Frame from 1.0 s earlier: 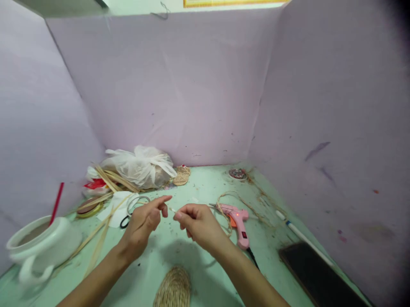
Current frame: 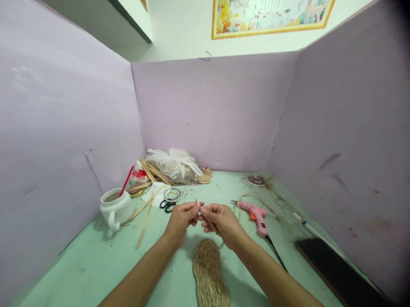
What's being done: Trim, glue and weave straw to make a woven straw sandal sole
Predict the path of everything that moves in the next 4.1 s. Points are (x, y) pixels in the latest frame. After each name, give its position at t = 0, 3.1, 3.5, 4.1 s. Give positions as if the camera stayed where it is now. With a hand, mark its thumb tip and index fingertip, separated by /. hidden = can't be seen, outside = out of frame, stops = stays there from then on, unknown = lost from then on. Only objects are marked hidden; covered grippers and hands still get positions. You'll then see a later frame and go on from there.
twisted straw cord: (239, 213) hidden (216, 222) (226, 212)

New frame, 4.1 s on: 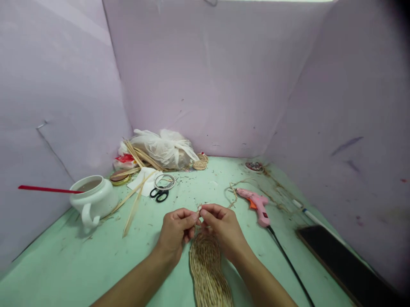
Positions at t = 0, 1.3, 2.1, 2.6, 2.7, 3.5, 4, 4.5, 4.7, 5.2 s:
twisted straw cord: (231, 203) (212, 193) (216, 198) stops
left hand: (200, 214)/(197, 222) (193, 213)/(192, 217) (195, 218)/(191, 225) (191, 221)/(191, 226) (191, 217)/(190, 223) (195, 218)/(193, 223) (193, 215)/(191, 223) (192, 221)/(193, 227) (193, 221)/(193, 228) (192, 217)/(191, 221)
right hand: (199, 210)/(199, 210) (201, 211)/(203, 215) (197, 220)/(195, 226) (196, 222)/(195, 227) (197, 220)/(194, 223) (199, 219)/(197, 225) (199, 220)/(194, 220) (198, 224)/(193, 229) (199, 224)/(193, 229) (196, 218)/(192, 226)

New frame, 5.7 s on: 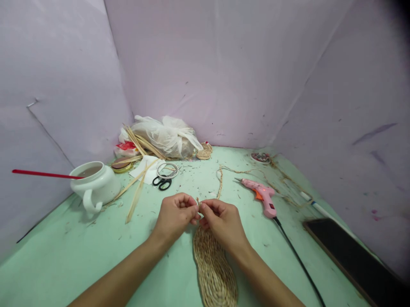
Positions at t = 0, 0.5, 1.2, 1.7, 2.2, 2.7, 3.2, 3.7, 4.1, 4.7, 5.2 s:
left hand: (202, 207)/(196, 208) (200, 207)/(199, 210) (199, 208)/(199, 213) (195, 210)/(198, 215) (198, 209)/(199, 215) (200, 209)/(199, 213) (198, 211)/(199, 217) (198, 211)/(200, 216) (200, 209)/(199, 214) (195, 214)/(196, 218) (202, 210)/(200, 213)
right hand: (201, 205)/(196, 210) (203, 211)/(194, 212) (203, 210)/(196, 216) (202, 213)/(193, 212) (202, 210)/(194, 211) stops

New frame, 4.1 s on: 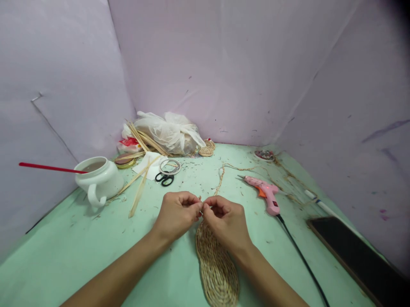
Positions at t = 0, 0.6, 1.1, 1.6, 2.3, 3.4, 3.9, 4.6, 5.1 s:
left hand: (203, 205)/(202, 209) (198, 209)/(199, 213) (205, 206)/(203, 208) (200, 208)/(201, 212) (202, 207)/(202, 212) (200, 201)/(200, 206) (208, 205)/(202, 207) (201, 211)/(197, 210) (196, 195)/(190, 198)
right hand: (205, 206)/(202, 210) (204, 207)/(199, 209) (205, 206)/(202, 208) (205, 207)/(200, 210) (206, 207)/(205, 212) (204, 208)/(204, 211) (209, 199)/(211, 202) (214, 200)/(216, 203) (205, 271)/(209, 267)

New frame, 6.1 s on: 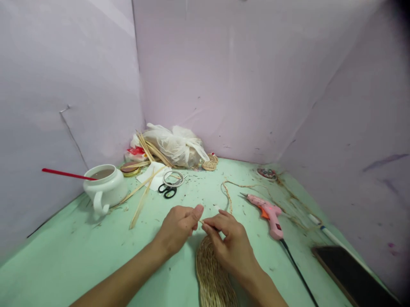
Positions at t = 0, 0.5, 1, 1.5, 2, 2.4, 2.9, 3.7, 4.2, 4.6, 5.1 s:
twisted straw cord: (229, 203) (230, 204) (231, 206) (232, 203) (231, 210) (230, 207) (228, 213) (227, 207) (227, 208) (227, 212) (227, 211)
left hand: (201, 204)/(193, 228) (203, 218)/(191, 233) (201, 218)/(195, 232) (203, 209)/(199, 226) (208, 223)/(211, 229) (205, 218)/(206, 227) (206, 227)/(207, 231) (202, 222)/(196, 230) (192, 203)/(193, 218) (205, 217)/(196, 239) (202, 221)/(197, 233)
right hand: (206, 226)/(201, 231) (208, 225)/(202, 233) (211, 220)/(211, 235) (210, 222)/(207, 229) (212, 219)/(217, 238) (211, 219)/(213, 231) (208, 220)/(220, 242) (203, 219)/(211, 245) (208, 217)/(210, 237) (203, 224)/(209, 248) (205, 221)/(210, 243)

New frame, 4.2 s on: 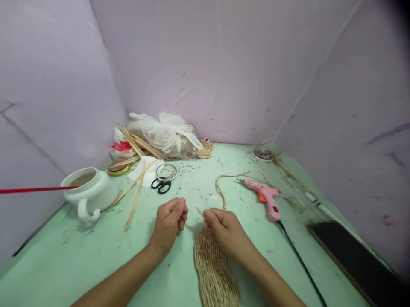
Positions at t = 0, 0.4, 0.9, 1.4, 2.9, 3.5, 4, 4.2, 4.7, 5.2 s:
twisted straw cord: (223, 200) (223, 205) (223, 204) (223, 201) (236, 201) (238, 202) (242, 204) (242, 201) (239, 204) (234, 209)
woven straw sandal sole: (214, 273) (214, 273) (214, 273) (214, 273) (214, 260) (219, 276) (218, 276) (219, 274) (223, 280) (225, 289)
left hand: (186, 200)/(188, 214) (200, 214)/(193, 236) (197, 218)/(194, 230) (186, 201)/(184, 223) (204, 240)/(206, 236) (206, 247)/(208, 245) (208, 246)/(207, 245) (209, 247)/(208, 245) (209, 251)/(209, 246) (203, 253)/(203, 256)
right hand: (204, 211)/(208, 231) (199, 221)/(207, 243) (201, 217)/(208, 237) (206, 212)/(211, 232) (229, 222)/(224, 220) (225, 220)/(230, 227) (229, 217)/(223, 226) (223, 223)/(223, 232) (212, 239)/(219, 226) (207, 253)/(216, 234)

